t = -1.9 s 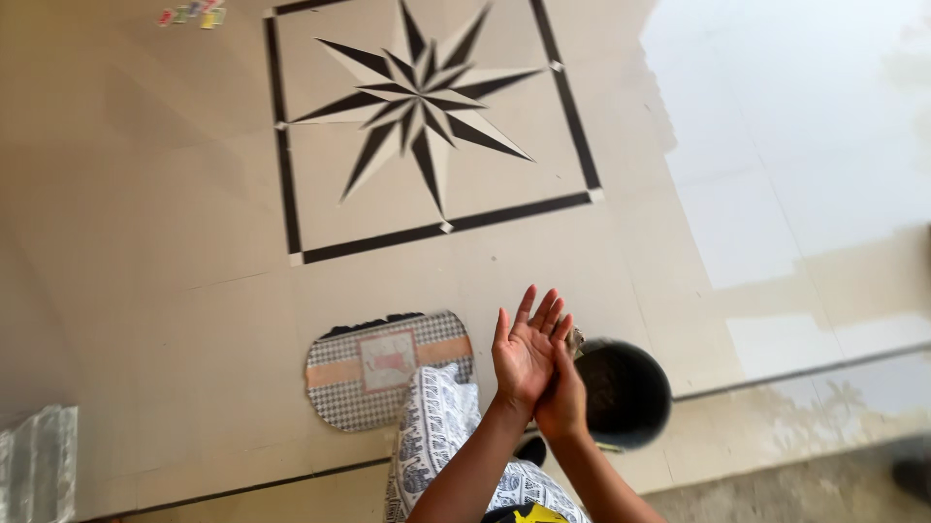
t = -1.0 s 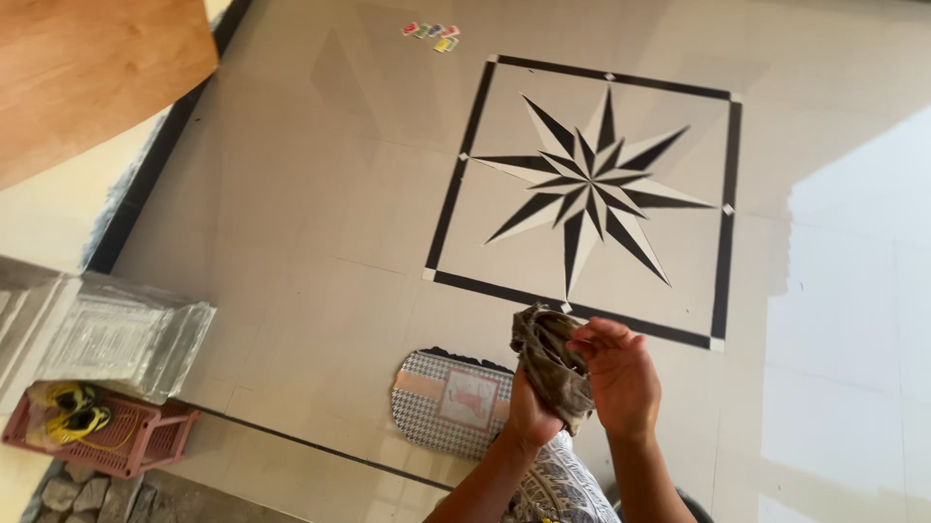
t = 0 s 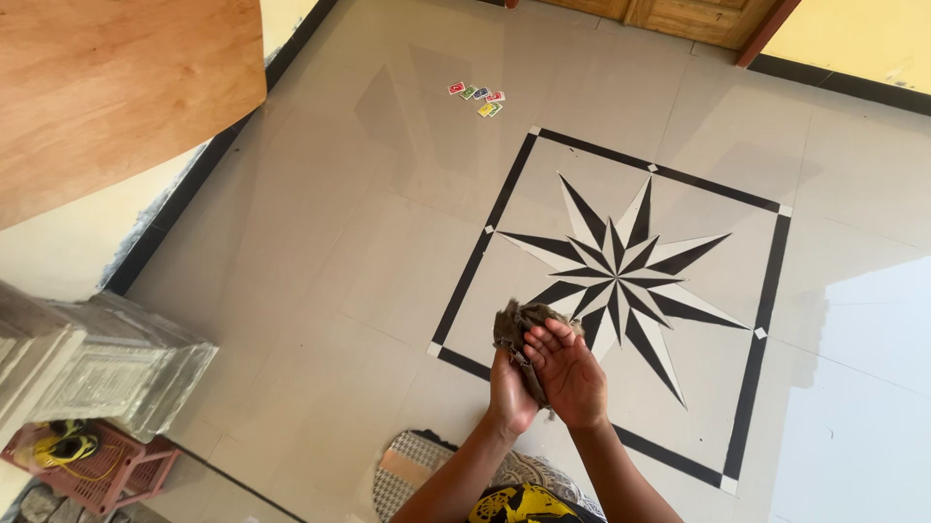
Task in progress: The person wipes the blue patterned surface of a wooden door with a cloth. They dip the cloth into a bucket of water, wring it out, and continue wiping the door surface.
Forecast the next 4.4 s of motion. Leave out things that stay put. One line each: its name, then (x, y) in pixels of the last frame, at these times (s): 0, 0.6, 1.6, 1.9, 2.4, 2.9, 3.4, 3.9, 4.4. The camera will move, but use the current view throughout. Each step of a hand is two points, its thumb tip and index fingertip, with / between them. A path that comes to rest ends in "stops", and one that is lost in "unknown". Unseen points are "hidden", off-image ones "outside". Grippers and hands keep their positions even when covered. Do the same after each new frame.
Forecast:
brown rag cloth: (521, 334) (556, 282) (597, 111) (607, 71) outside outside outside outside outside
left hand: (508, 337)/(544, 332) (564, 289)/(564, 277) (584, 104)/(576, 105) (591, 60)/(582, 64) outside outside outside outside outside
right hand: (582, 335)/(549, 323) (550, 297)/(560, 259) (612, 122)/(616, 105) (627, 78)/(629, 56) outside outside outside outside outside

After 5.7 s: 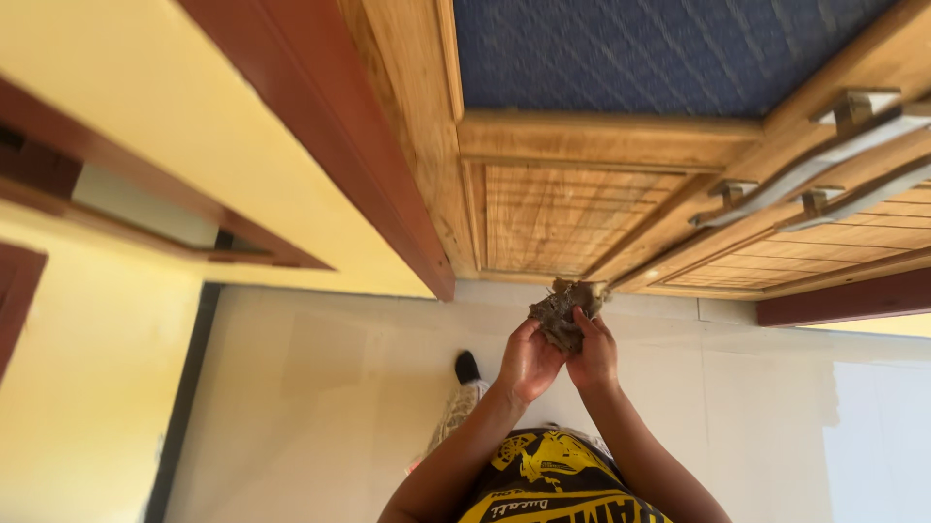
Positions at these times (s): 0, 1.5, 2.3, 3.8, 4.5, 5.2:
brown rag cloth: (564, 311) (739, 47) (673, 49) (712, 62) (718, 22) outside
left hand: (541, 315)/(566, 305) (544, 153)/(582, 145) (546, 134)/(579, 119) (538, 141)/(564, 122) (538, 129)/(556, 109) (558, 151)/(584, 135)
right hand: (581, 310)/(575, 294) (743, 50)/(761, 32) (693, 58)/(685, 36) (717, 72)/(730, 44) (717, 19)/(719, 5) outside

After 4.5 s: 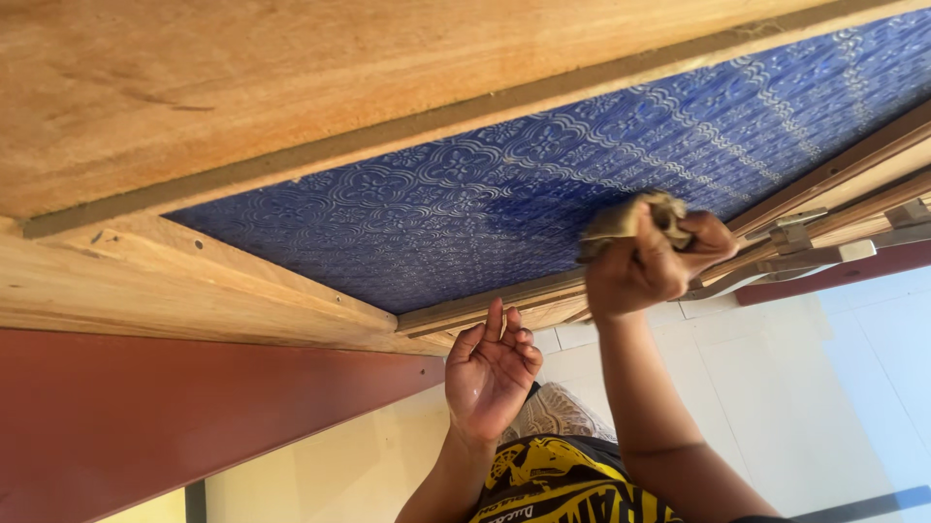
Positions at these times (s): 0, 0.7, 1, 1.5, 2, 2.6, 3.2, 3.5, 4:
brown rag cloth: (634, 222) (613, 183) (614, 198) (697, 222) (585, 205) (693, 225) (555, 130) (527, 229) (516, 261)
left hand: (481, 326)/(494, 306) (510, 340)/(531, 321) (518, 332)/(542, 312) (530, 330)/(555, 309) (520, 319)/(542, 299) (485, 344)/(508, 324) (455, 351)/(473, 332) (441, 351)/(458, 333) (452, 356)/(471, 337)
right hand: (631, 208)/(632, 216) (601, 180)/(612, 195) (607, 198)/(613, 201) (710, 212)/(707, 210) (593, 205)/(584, 210) (675, 230)/(687, 219) (540, 151)/(530, 148) (511, 229)/(501, 239) (498, 253)/(486, 260)

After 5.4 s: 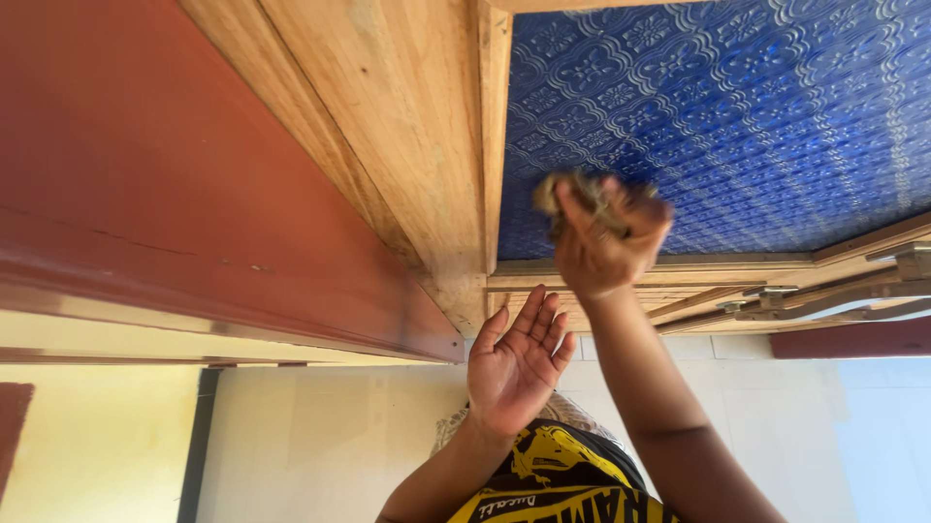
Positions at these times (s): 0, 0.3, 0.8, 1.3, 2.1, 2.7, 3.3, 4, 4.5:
brown rag cloth: (589, 200) (663, 78) (545, 233) (548, 220) (547, 206) (658, 238) (609, 243) (649, 251) (630, 257)
left hand: (505, 310)/(537, 290) (476, 318)/(506, 293) (460, 330)/(487, 303) (473, 335)/(500, 315) (469, 334)/(495, 316) (494, 341)/(520, 324) (483, 342)/(507, 326) (505, 335)/(530, 323) (518, 343)/(545, 329)
right hand: (569, 196)/(563, 193) (640, 70)/(646, 41) (535, 240)/(526, 231) (525, 215)/(520, 211) (520, 207)/(520, 207) (649, 238)/(676, 253) (597, 246)/(590, 257) (641, 258)/(637, 258) (617, 252)/(616, 259)

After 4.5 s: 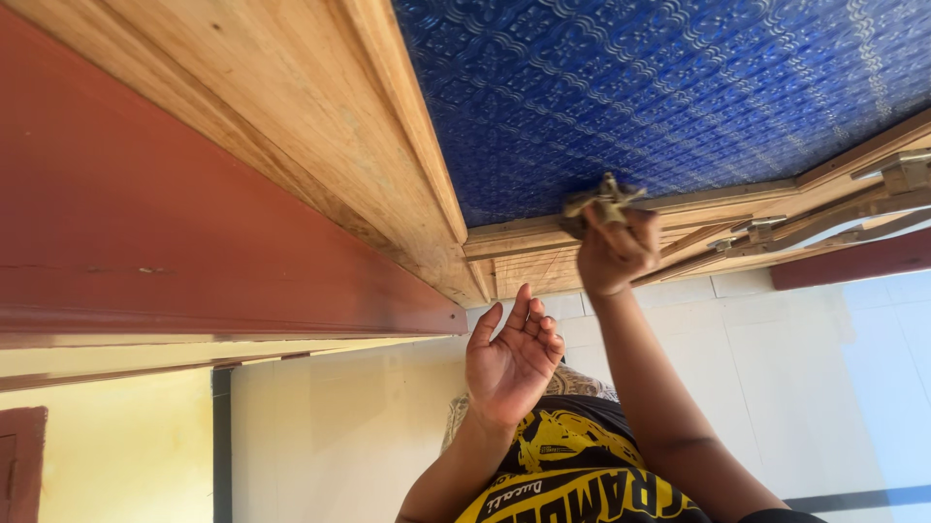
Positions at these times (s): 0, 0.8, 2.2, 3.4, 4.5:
brown rag cloth: (604, 203) (658, 195) (643, 192) (810, 137) (830, 153)
left hand: (500, 307)/(524, 289) (532, 280)/(561, 266) (568, 269)/(598, 258) (584, 246)/(621, 235) (615, 250)/(650, 242)
right hand: (591, 200)/(589, 208) (648, 191)/(651, 190) (635, 206)/(637, 195) (791, 166)/(804, 148) (812, 169)/(838, 150)

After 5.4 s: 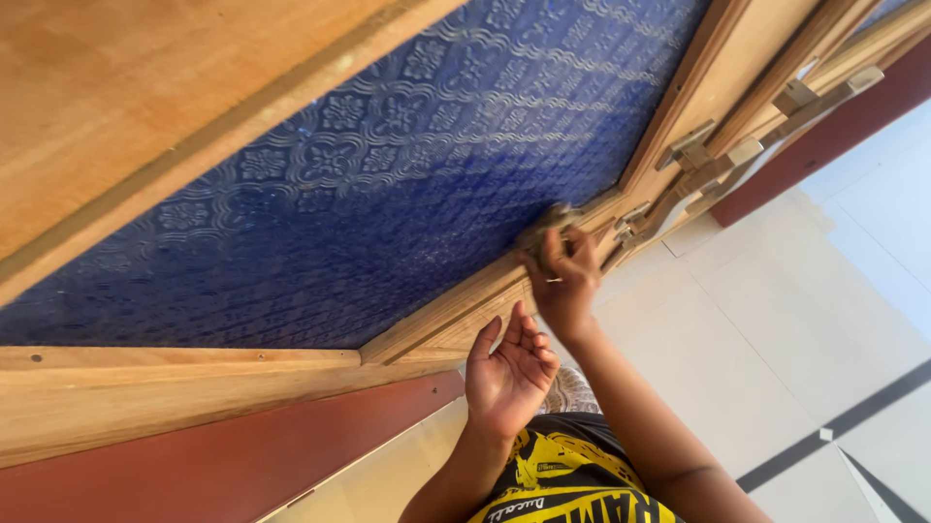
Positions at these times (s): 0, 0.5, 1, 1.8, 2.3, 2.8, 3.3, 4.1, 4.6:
brown rag cloth: (548, 235) (592, 199) (602, 202) (557, 221) (565, 203) (491, 238) (653, 77) (550, 209) outside
left hand: (498, 321)/(517, 307) (479, 321)/(497, 309) (462, 332)/(477, 318) (464, 338)/(477, 326) (448, 329)/(453, 321) (440, 315)/(456, 294) (483, 306)/(504, 287) (494, 290)/(519, 271) (494, 300)/(518, 281)
right hand: (523, 257)/(545, 234) (590, 207)/(591, 198) (582, 206)/(601, 195) (555, 231)/(553, 227) (549, 210)/(560, 190) (474, 248)/(472, 239) (653, 103)/(661, 61) (544, 213)/(549, 199) outside

